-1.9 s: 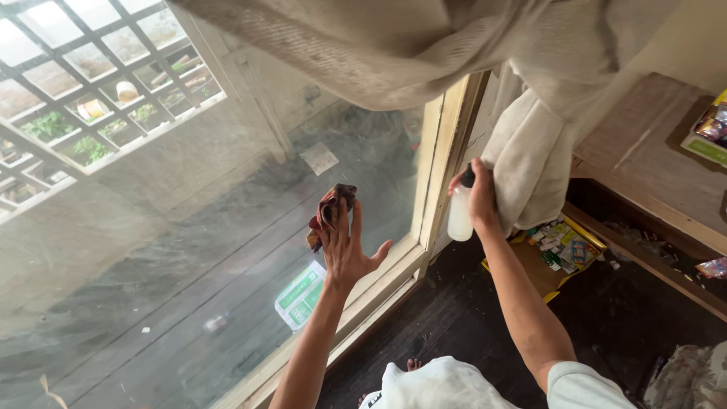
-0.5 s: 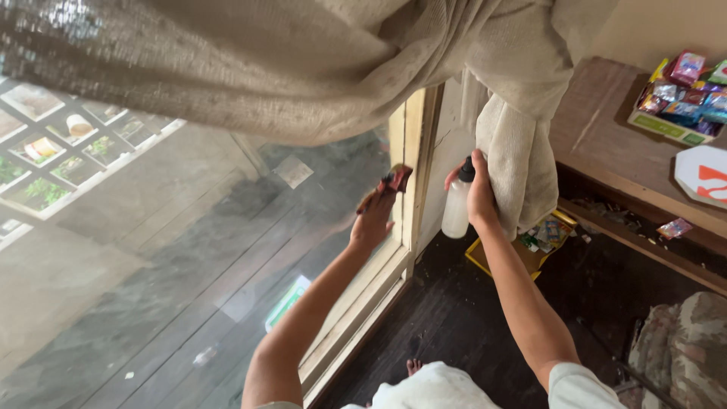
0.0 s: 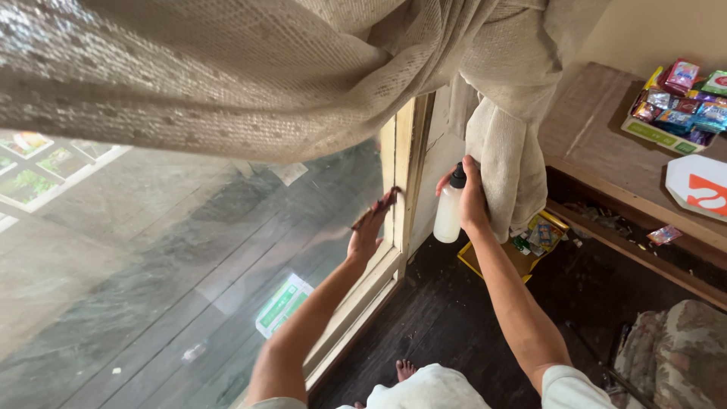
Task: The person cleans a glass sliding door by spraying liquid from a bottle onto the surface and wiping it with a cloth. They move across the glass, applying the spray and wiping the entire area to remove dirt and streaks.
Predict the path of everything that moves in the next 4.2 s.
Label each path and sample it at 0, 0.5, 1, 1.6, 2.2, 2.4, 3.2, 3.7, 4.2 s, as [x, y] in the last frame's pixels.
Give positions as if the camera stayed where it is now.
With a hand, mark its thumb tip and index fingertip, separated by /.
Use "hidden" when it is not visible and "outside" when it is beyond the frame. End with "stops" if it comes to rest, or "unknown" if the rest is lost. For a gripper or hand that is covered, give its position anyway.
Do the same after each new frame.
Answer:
translucent white spray bottle with black nozzle: [449, 208] [447, 207] [446, 212] [442, 211] [435, 216] [438, 215] [445, 221] [412, 241] [393, 246]
dark red patterned cleaning cloth: [376, 208] [365, 143] [384, 182] [369, 207] [364, 136] [372, 165] [380, 216] [358, 156] [301, 210]
knotted beige curtain: [508, 74] [500, 72] [493, 77] [497, 71] [484, 79] [484, 78] [492, 79] [461, 86] [467, 86]
left hand: [382, 240]/[386, 207] [390, 169]/[379, 126] [397, 226]/[389, 179] [377, 233]/[384, 200] [374, 163]/[381, 129] [376, 188]/[384, 162] [372, 233]/[389, 211] [355, 185]/[366, 154] [278, 255]/[277, 211]
right hand: [469, 158]/[446, 185] [464, 157]/[443, 186] [466, 163]/[442, 193] [460, 160]/[438, 192] [435, 170]/[430, 198] [441, 169]/[435, 198] [452, 176]/[441, 194] [408, 197]/[402, 218] [398, 200]/[387, 219]

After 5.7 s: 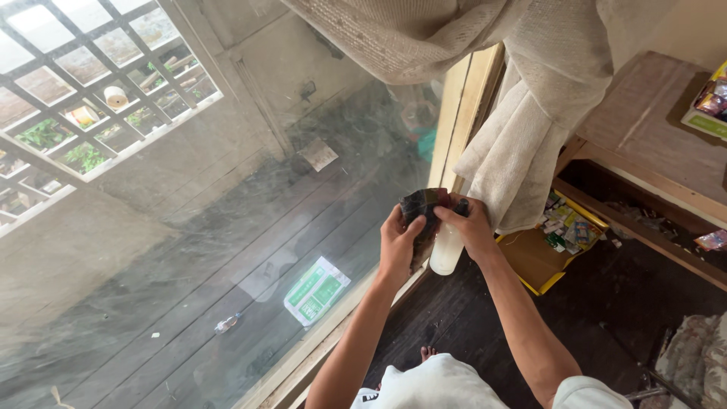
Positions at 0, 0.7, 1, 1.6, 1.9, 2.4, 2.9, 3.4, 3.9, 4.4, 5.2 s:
translucent white spray bottle with black nozzle: [449, 242] [503, 181] [506, 153] [495, 141] [487, 141] [480, 140] [478, 142] stops
dark red patterned cleaning cloth: [424, 216] [410, 217] [412, 200] [391, 125] [407, 162] [399, 205] [411, 119] [416, 167] [407, 211] [422, 153] [420, 180]
knotted beige curtain: [551, 68] [552, 43] [567, 9] [557, 1] [548, 8] [542, 8] [548, 12] [555, 13] [560, 18] [565, 14] [553, 16]
left hand: [423, 217]/[420, 202] [401, 212]/[397, 200] [410, 200]/[405, 191] [424, 129]/[426, 85] [423, 199]/[431, 146] [398, 209]/[415, 192] [414, 148]/[419, 106] [422, 200]/[432, 156] [408, 222]/[424, 203] [417, 169]/[433, 144] [416, 210]/[428, 175]
right hand: [437, 209]/[430, 204] [482, 134]/[487, 90] [494, 106]/[503, 67] [479, 95]/[481, 59] [469, 100]/[475, 62] [471, 86]/[472, 82] [467, 89]/[467, 88] [470, 92]/[471, 91] [472, 94]/[473, 93] stops

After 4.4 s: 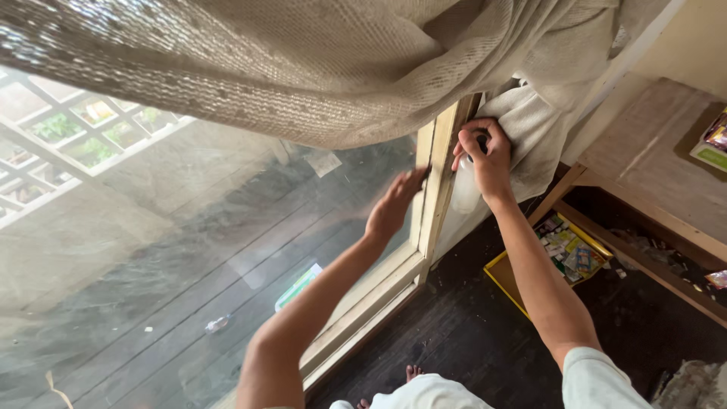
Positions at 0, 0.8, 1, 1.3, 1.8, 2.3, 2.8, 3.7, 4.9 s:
translucent white spray bottle with black nozzle: [467, 182] [466, 186] [465, 187] [464, 189] [460, 193] [461, 199] [464, 203] [473, 195] [468, 197]
dark red patterned cleaning cloth: [413, 182] [412, 206] [403, 228] [402, 227] [392, 162] [393, 213] [384, 251] [419, 148] [409, 196]
left hand: [407, 197]/[425, 174] [406, 236]/[420, 202] [394, 248]/[411, 225] [394, 243]/[406, 222] [381, 194]/[396, 165] [388, 233]/[402, 209] [376, 268]/[392, 249] [426, 190]/[429, 147] [395, 213]/[416, 190]
right hand: [461, 131]/[463, 132] [461, 136]/[463, 136] [460, 135]/[460, 137] [459, 137]/[460, 140] [462, 139]/[461, 141] [465, 143]/[464, 147] [465, 149]/[465, 152] [473, 144]/[472, 146] [463, 148]/[463, 148]

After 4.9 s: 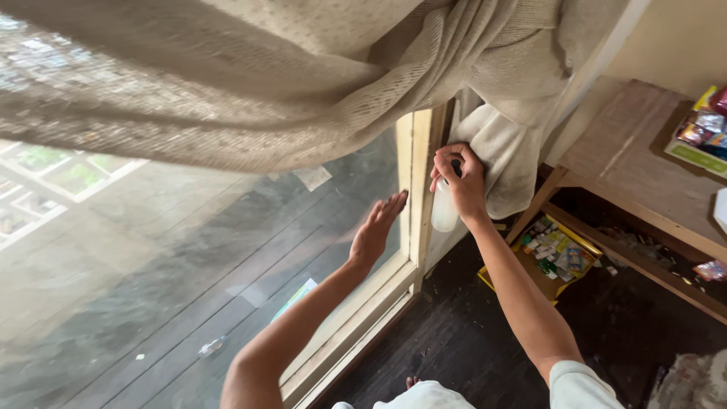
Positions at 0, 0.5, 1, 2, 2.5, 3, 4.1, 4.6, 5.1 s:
translucent white spray bottle with black nozzle: [445, 202] [428, 240] [438, 251] [372, 309] [362, 318] [366, 318] [363, 312] [369, 304] [375, 269]
dark red patterned cleaning cloth: [393, 204] [398, 202] [400, 229] [410, 195] [395, 214] [396, 187] [411, 191] [405, 162] [407, 231]
knotted beige curtain: [513, 77] [484, 110] [491, 119] [509, 105] [495, 116] [505, 122] [504, 108] stops
left hand: [381, 222]/[399, 198] [424, 234]/[389, 183] [423, 260]/[382, 222] [384, 320]/[374, 295] [374, 329]/[363, 299] [378, 326]/[370, 303] [377, 314]/[364, 294] [384, 302]/[371, 286] [394, 268]/[379, 252]
right hand: [436, 155]/[437, 155] [406, 204]/[403, 196] [416, 218]/[413, 214] [432, 178]/[424, 169] [411, 192]/[407, 186] [397, 182]/[413, 168] [392, 200]/[422, 176] [374, 202]/[411, 150] [413, 239]/[420, 219]

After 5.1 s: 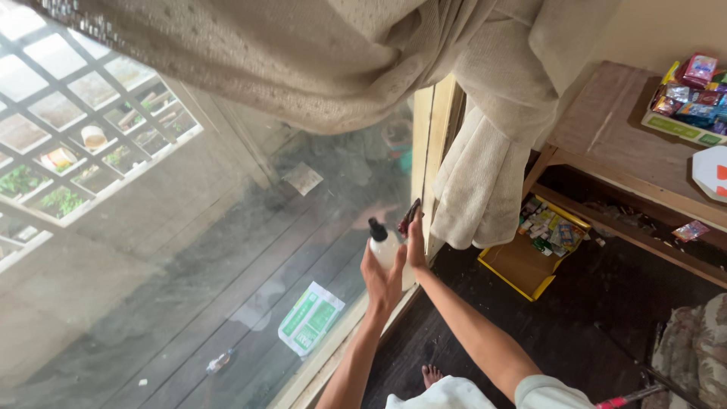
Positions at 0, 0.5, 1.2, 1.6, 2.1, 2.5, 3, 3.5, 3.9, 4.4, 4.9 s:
translucent white spray bottle with black nozzle: [385, 250] [394, 232] [382, 211] [380, 210] [376, 307] [378, 338] [380, 327] [375, 297] [389, 287] [382, 275] [372, 281]
dark red patterned cleaning cloth: [409, 217] [418, 210] [444, 187] [459, 174] [357, 194] [400, 107] [395, 210] [409, 137] [415, 113] [407, 198] [408, 221]
knotted beige curtain: [505, 82] [505, 82] [496, 69] [536, 55] [495, 77] stops
left hand: [403, 247]/[387, 234] [408, 229]/[371, 196] [389, 208]/[368, 173] [388, 207]/[366, 171] [387, 293]/[353, 265] [387, 331]/[361, 298] [391, 324]/[368, 293] [386, 290]/[355, 259] [401, 277]/[372, 242] [397, 274]/[367, 237] [387, 277]/[356, 244]
right hand: [415, 223]/[419, 205] [438, 219]/[428, 195] [470, 196]/[453, 173] [474, 185]/[468, 158] [340, 244]/[350, 191] [375, 145]/[398, 93] [372, 239]/[399, 198] [375, 185]/[407, 131] [382, 161]/[416, 97] [386, 220]/[414, 189] [416, 210]/[416, 211]

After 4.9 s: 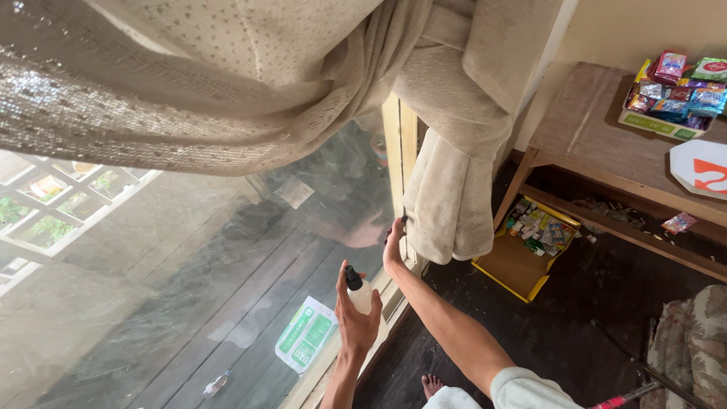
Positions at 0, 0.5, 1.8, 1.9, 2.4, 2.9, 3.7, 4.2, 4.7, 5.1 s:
translucent white spray bottle with black nozzle: [360, 298] [363, 305] [362, 304] [363, 301] [362, 294] [360, 303] [360, 306] [350, 310] stops
dark red patterned cleaning cloth: [394, 231] [382, 154] [388, 198] [382, 164] [372, 144] [393, 235] [371, 135] [376, 242] [377, 190] [374, 142]
left hand: [375, 292]/[340, 262] [375, 297]/[343, 267] [376, 298]/[347, 265] [376, 297]/[347, 263] [376, 288]/[346, 257] [373, 295]/[340, 266] [372, 298]/[340, 269] [363, 301]/[328, 274] stops
right hand: [401, 220]/[401, 220] [366, 204]/[381, 145] [369, 228]/[390, 187] [359, 215]/[381, 157] [341, 202]/[368, 142] [378, 244]/[398, 224] [340, 204]/[365, 133] [352, 285]/[370, 241] [350, 240]/[372, 188] [373, 191]/[375, 128]

